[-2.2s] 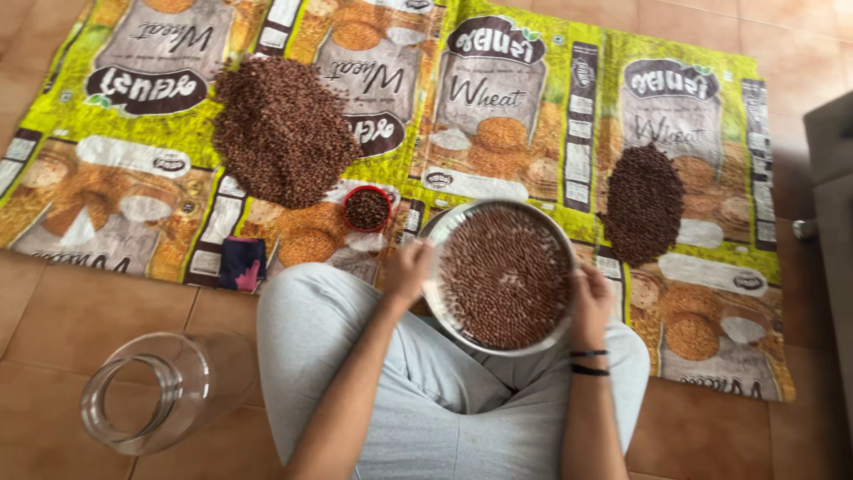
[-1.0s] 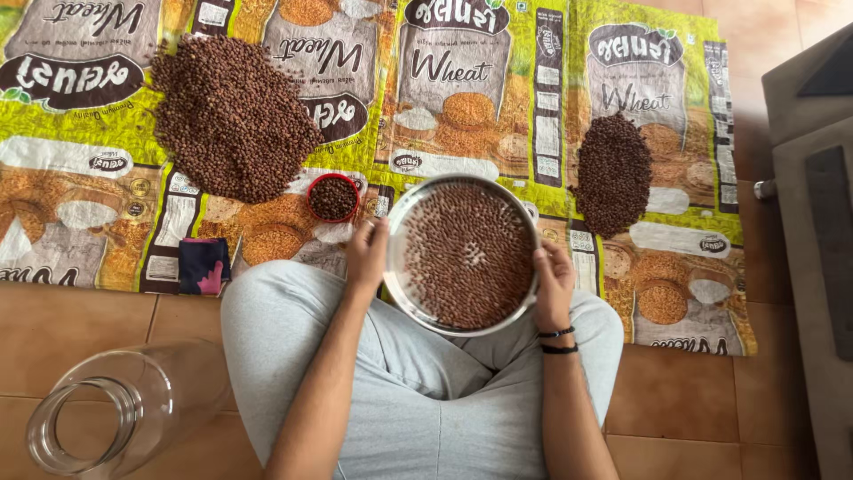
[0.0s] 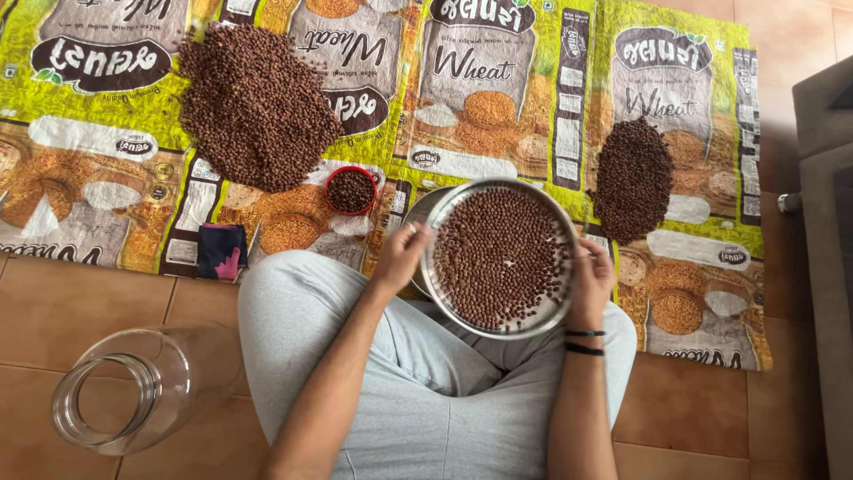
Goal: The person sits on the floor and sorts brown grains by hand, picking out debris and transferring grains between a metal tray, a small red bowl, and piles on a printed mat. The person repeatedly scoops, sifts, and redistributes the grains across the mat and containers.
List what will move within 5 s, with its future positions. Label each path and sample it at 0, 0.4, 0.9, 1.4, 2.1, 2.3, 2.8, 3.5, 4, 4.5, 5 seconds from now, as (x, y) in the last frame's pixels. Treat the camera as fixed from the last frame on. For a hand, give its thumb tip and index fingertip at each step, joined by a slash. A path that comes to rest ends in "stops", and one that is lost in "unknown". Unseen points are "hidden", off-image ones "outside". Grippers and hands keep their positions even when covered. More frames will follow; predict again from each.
round metal sieve tray of brown grains: (501, 259) (487, 256) (482, 258) (494, 263) (504, 264) (472, 255) (495, 262) (477, 256) (463, 251) (472, 255) (472, 255)
left hand: (425, 228)/(431, 236) (416, 220)/(425, 231) (410, 223)/(415, 235) (419, 230)/(418, 242) (429, 233)/(429, 242) (407, 223)/(410, 233) (422, 230)/(420, 247) (403, 224)/(403, 234) (395, 231)/(389, 238) (392, 229)/(393, 230) (390, 218)/(391, 213)
right hand: (577, 250)/(576, 244) (566, 252)/(567, 238) (564, 253)/(561, 243) (565, 251)/(562, 245) (576, 249)/(572, 245) (553, 252)/(552, 246) (568, 250)/(563, 248) (549, 245)/(546, 242) (526, 259)/(533, 239) (453, 252)/(475, 217) (443, 279)/(441, 271)

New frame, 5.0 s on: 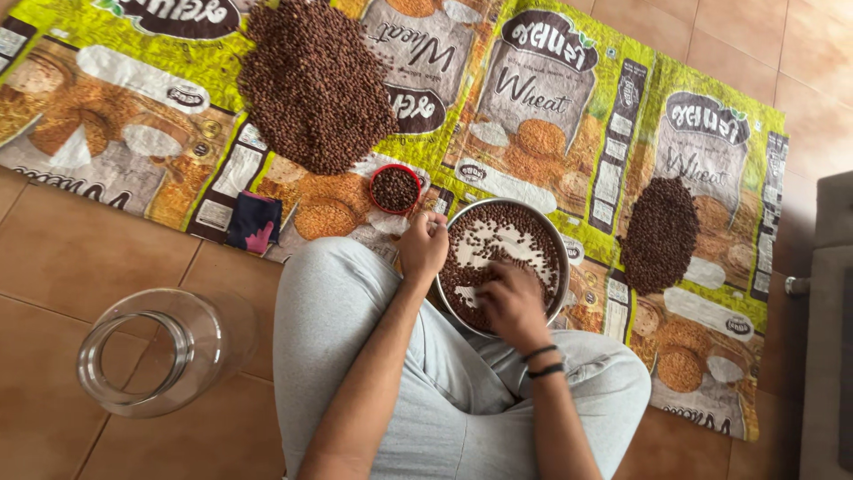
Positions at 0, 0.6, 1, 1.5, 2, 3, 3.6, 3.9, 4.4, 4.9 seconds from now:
left hand: (440, 225)/(440, 220) (425, 212)/(430, 217) (406, 161)/(416, 172) (390, 150)/(407, 155) (450, 233)/(445, 233) (458, 234)/(460, 227) (462, 239)/(468, 236) (471, 241)/(476, 242) (473, 245)/(476, 243) (478, 201)/(477, 199)
right hand: (482, 296)/(482, 288) (483, 314)/(475, 303) (584, 315)/(575, 309) (579, 313)/(569, 306) (494, 324)/(483, 311) (469, 274)/(462, 253) (521, 296)/(510, 285) (519, 296)/(509, 286) (514, 295)/(503, 286) (479, 280)/(476, 274)

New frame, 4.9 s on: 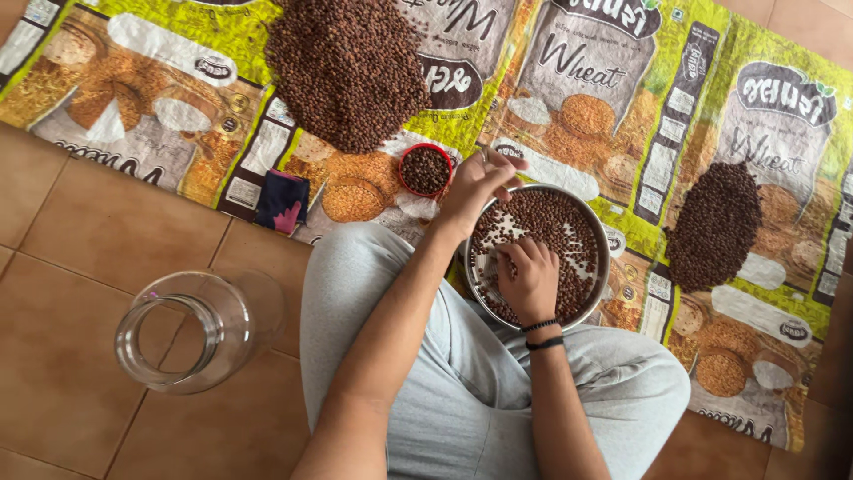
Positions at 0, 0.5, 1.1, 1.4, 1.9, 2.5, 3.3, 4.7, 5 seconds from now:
left hand: (511, 173)/(510, 170) (495, 176)/(491, 171) (543, 215)/(536, 246) (519, 222)/(506, 229) (494, 207)/(486, 205) (497, 208)/(491, 206) (509, 232)/(513, 239) (510, 246)/(510, 242) (499, 235)/(502, 239)
right hand: (502, 256)/(500, 249) (483, 252)/(482, 247) (546, 249)/(550, 240) (573, 284)/(581, 269) (508, 297)/(499, 268) (553, 281)/(578, 252) (588, 302)/(580, 292) (557, 284)/(544, 273) (533, 298)/(520, 295)

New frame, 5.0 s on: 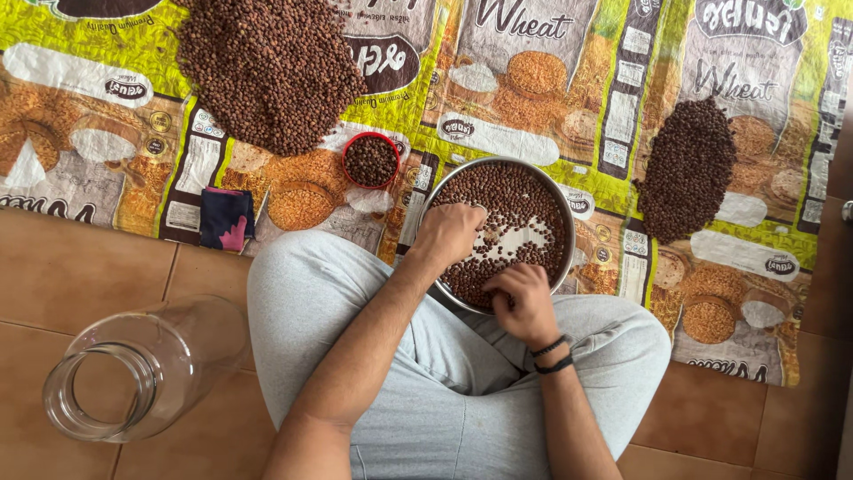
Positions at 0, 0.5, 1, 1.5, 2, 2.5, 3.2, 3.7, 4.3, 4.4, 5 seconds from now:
left hand: (466, 224)/(469, 228) (472, 218)/(468, 216) (476, 212)/(473, 212) (477, 247)/(480, 244) (468, 242)/(470, 243) (468, 247)/(467, 246) (475, 237)/(475, 239) (486, 236)/(485, 239) (489, 193)/(483, 206) (484, 187)/(485, 198) (445, 169)/(444, 169)
right hand: (505, 291)/(491, 290) (547, 274)/(535, 268) (530, 276)/(514, 261) (535, 264)/(527, 243) (571, 259)/(564, 251) (574, 257)/(573, 253) (574, 254)/(571, 251) (570, 255)/(566, 251) (577, 255)/(574, 251) stops

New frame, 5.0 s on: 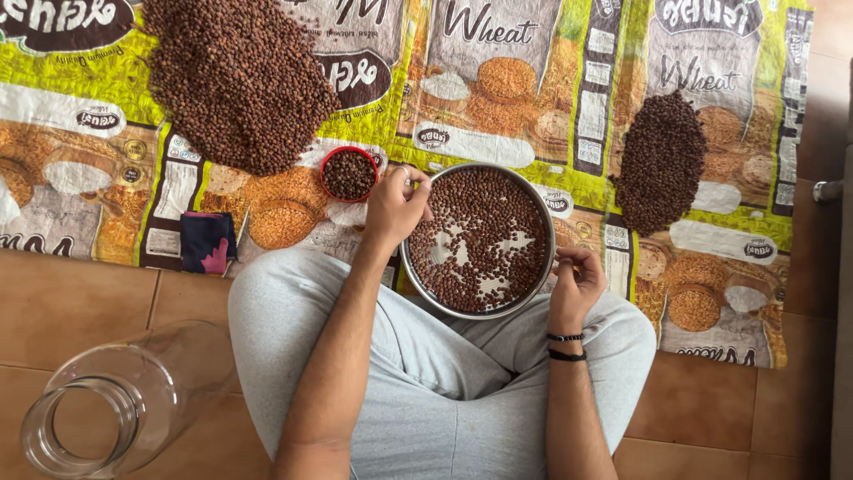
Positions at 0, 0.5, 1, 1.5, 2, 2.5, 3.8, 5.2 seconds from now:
left hand: (427, 181)/(427, 181) (432, 195)/(443, 195) (434, 201)/(450, 191) (393, 169)/(389, 151) (404, 170)/(409, 156) (414, 175)/(421, 161) (476, 242)/(476, 239) (484, 265)/(489, 271)
right hand: (566, 255)/(562, 252) (562, 254)/(559, 251) (506, 285)/(527, 250) (424, 286)/(419, 251) (521, 282)/(510, 271) (545, 259)/(523, 249) (598, 264)/(585, 253) (579, 257)/(564, 251)

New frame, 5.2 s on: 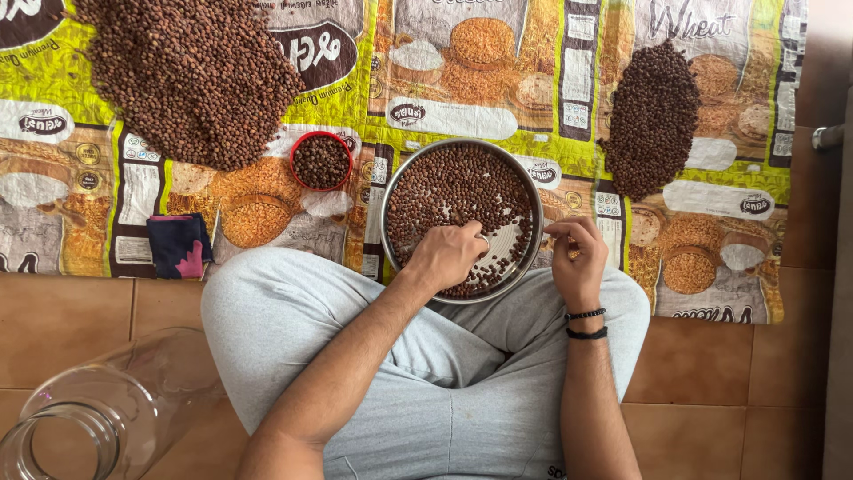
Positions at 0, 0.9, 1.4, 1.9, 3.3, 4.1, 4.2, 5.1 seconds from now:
left hand: (467, 246)/(472, 253) (468, 203)/(470, 224) (456, 168)/(465, 182) (421, 145)/(433, 158) (414, 142)/(426, 152) stops
right hand: (563, 233)/(547, 228) (568, 235)/(553, 226) (516, 234)/(535, 195) (520, 212)/(525, 182) (487, 226)/(484, 221) (404, 242)/(403, 213) (401, 243)/(399, 212) (441, 201)/(462, 167)

